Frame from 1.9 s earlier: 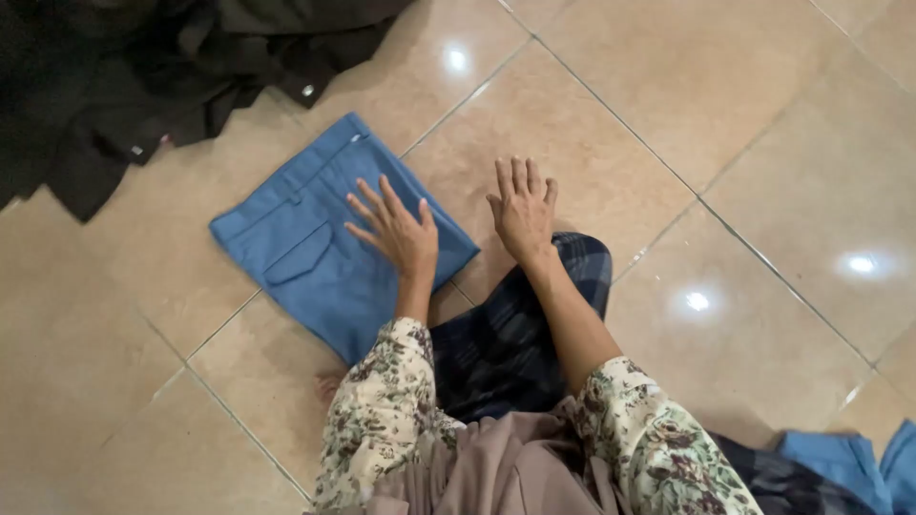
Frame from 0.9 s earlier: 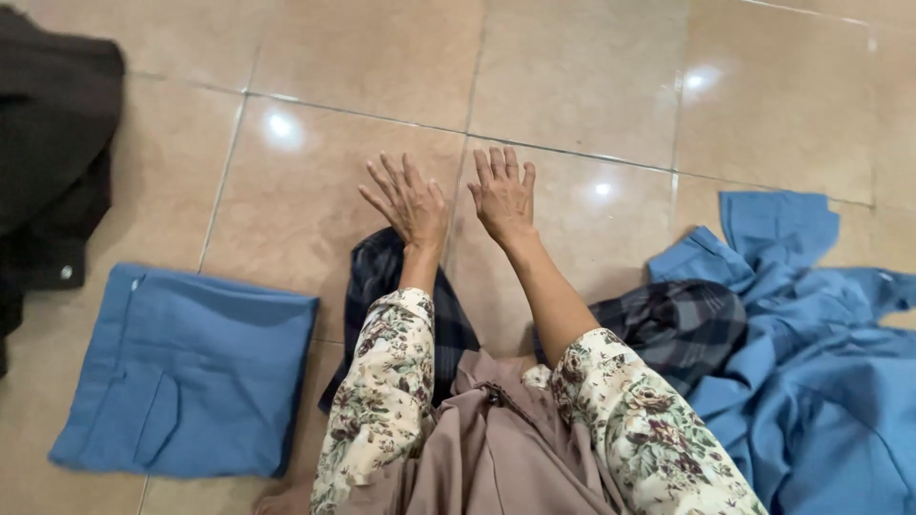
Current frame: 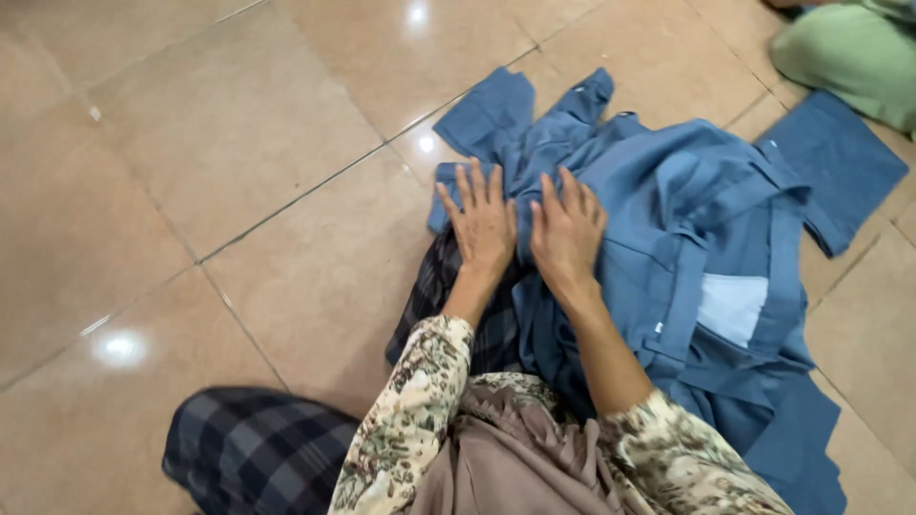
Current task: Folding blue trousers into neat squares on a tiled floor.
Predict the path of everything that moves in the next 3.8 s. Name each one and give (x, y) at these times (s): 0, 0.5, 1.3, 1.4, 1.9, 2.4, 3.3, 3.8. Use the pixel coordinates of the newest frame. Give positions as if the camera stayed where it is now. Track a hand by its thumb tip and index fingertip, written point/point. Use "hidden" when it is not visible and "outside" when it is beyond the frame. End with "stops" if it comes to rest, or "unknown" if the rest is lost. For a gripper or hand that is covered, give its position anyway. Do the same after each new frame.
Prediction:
blue trousers: (687, 265) (687, 265) (686, 292) (677, 281) (550, 258) (481, 210) (415, 219) (405, 245)
left hand: (511, 204)/(496, 167) (656, 324)/(648, 259) (587, 233)/(584, 218) (560, 213)/(552, 199) (311, 210)/(308, 211) (236, 300)/(204, 311) (302, 297)/(298, 300) (238, 308)/(239, 318)
right hand: (533, 204)/(542, 175) (646, 244)/(637, 227) (759, 352)/(757, 352) (746, 326)/(754, 329) (582, 131)/(593, 133) (346, 187)/(362, 161) (291, 222)/(281, 234) (276, 302)/(267, 305)

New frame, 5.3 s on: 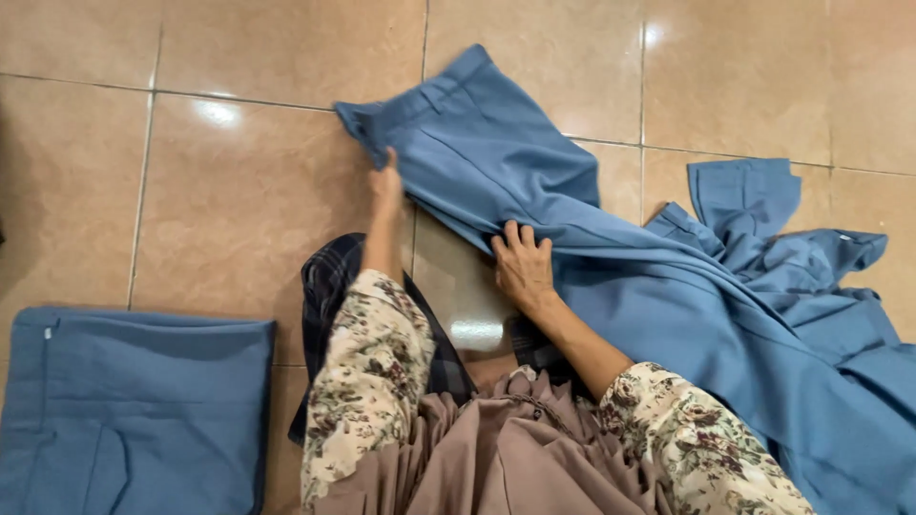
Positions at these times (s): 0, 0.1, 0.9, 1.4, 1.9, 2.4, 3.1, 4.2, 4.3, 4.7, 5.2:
blue trousers: (630, 257) (593, 241) (416, 176) (413, 170) (404, 169) (373, 156) (340, 151) (347, 154) (344, 153) (342, 156) (348, 152)
left hand: (396, 144)/(391, 175) (356, 127)/(356, 159) (150, 201)/(185, 222) (354, 188)/(338, 188) (403, 216)/(397, 205) (323, 193)/(319, 195) (375, 198)/(356, 200) (417, 224)/(415, 224) (411, 226)/(410, 220) (409, 233)/(410, 217) (396, 203)/(397, 192)
right hand: (505, 257)/(501, 243) (500, 255)/(498, 243) (485, 245)/(464, 208) (528, 253)/(523, 226) (598, 236)/(599, 218) (572, 209)/(557, 181) (568, 214)/(567, 206) (642, 155)/(682, 141) (627, 162)/(674, 144) (581, 154)/(600, 143) (623, 120)/(645, 76)

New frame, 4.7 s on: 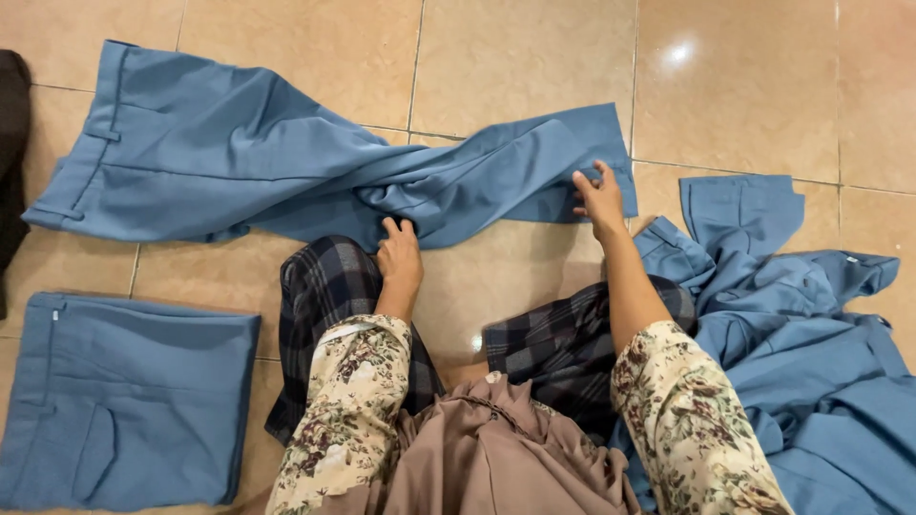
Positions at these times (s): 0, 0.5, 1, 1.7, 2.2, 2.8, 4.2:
blue trousers: (336, 172) (338, 170) (331, 183) (324, 160) (330, 160) (328, 153) (350, 173)
left hand: (402, 248)/(404, 232) (386, 220)/(386, 210) (436, 273)/(424, 255) (422, 204)/(366, 166) (380, 153)/(370, 167) (322, 149)/(332, 149) (359, 169)/(365, 184)
right hand: (577, 173)/(598, 162) (616, 141)/(639, 97) (648, 252)/(649, 242) (538, 231)/(558, 179) (547, 246)/(568, 189) (583, 266)/(603, 206) (555, 134)/(555, 115)

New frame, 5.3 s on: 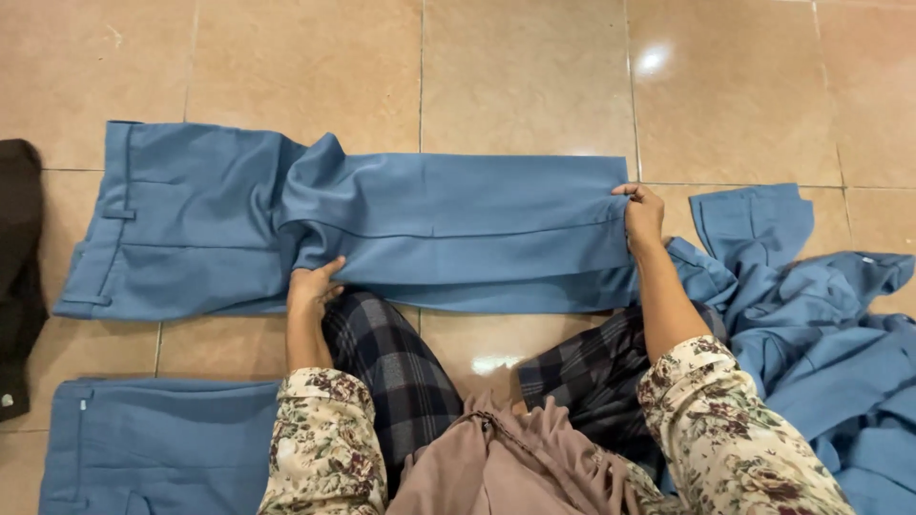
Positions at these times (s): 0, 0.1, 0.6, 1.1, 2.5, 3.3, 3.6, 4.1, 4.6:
left hand: (340, 258)/(321, 270) (347, 264)/(326, 274) (353, 276)/(317, 280) (342, 275)/(313, 279) (353, 269)/(326, 237) (396, 276)/(398, 266) (399, 278)/(400, 274) (502, 249)/(499, 226) (401, 226)/(376, 205)
right hand: (631, 212)/(612, 189) (635, 216)/(624, 197) (604, 243)/(610, 221) (633, 241)/(631, 224) (589, 214)/(610, 213) (595, 233)/(607, 223) (592, 235)/(606, 224) (521, 229)/(519, 204) (541, 227)/(554, 197)

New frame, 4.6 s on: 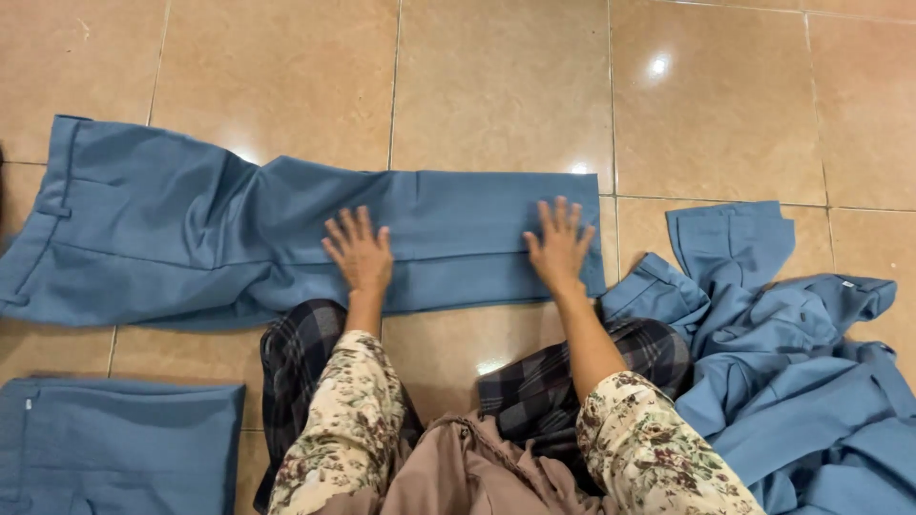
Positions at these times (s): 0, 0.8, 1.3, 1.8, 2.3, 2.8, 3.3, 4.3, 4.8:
blue trousers: (308, 233) (316, 225) (364, 225) (392, 232) (390, 224) (383, 221) stops
left hand: (386, 230)/(362, 208) (429, 276)/(414, 247) (482, 282)/(474, 249) (516, 306)/(513, 271) (518, 294)/(516, 267) (356, 257)/(351, 257) (215, 288)/(224, 301) (430, 248)/(413, 217) (414, 253)/(416, 244)
right hand: (528, 236)/(542, 206) (566, 238)/(596, 227) (638, 229)/(673, 229) (685, 230)/(711, 230) (566, 242)/(566, 219) (450, 287)/(444, 260) (448, 283)/(444, 257) (448, 287)/(440, 260) (511, 276)/(506, 248)

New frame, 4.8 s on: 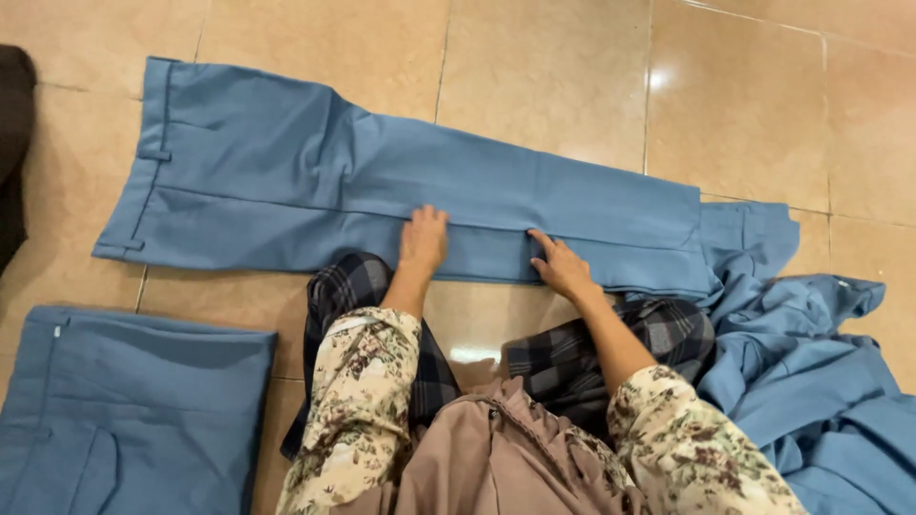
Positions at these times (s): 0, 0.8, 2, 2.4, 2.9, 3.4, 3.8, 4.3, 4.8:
blue trousers: (401, 196) (401, 196) (464, 198) (469, 207) (418, 199) (407, 195) (405, 193) (421, 198) (421, 198)
left hand: (441, 230)/(443, 221) (474, 274)/(475, 268) (543, 290)/(568, 253) (565, 287)/(576, 259) (447, 226)/(430, 215) (419, 230)/(415, 212) (413, 223)/(409, 208) (469, 235)/(480, 206) (476, 239)/(461, 207)
right hand: (534, 261)/(531, 232) (626, 270)/(631, 270) (782, 211)/(771, 203) (717, 182)/(710, 175) (503, 243)/(503, 228) (583, 242)/(595, 232) (582, 242)/(589, 241) (574, 232)/(590, 208) (571, 232)/(592, 218)

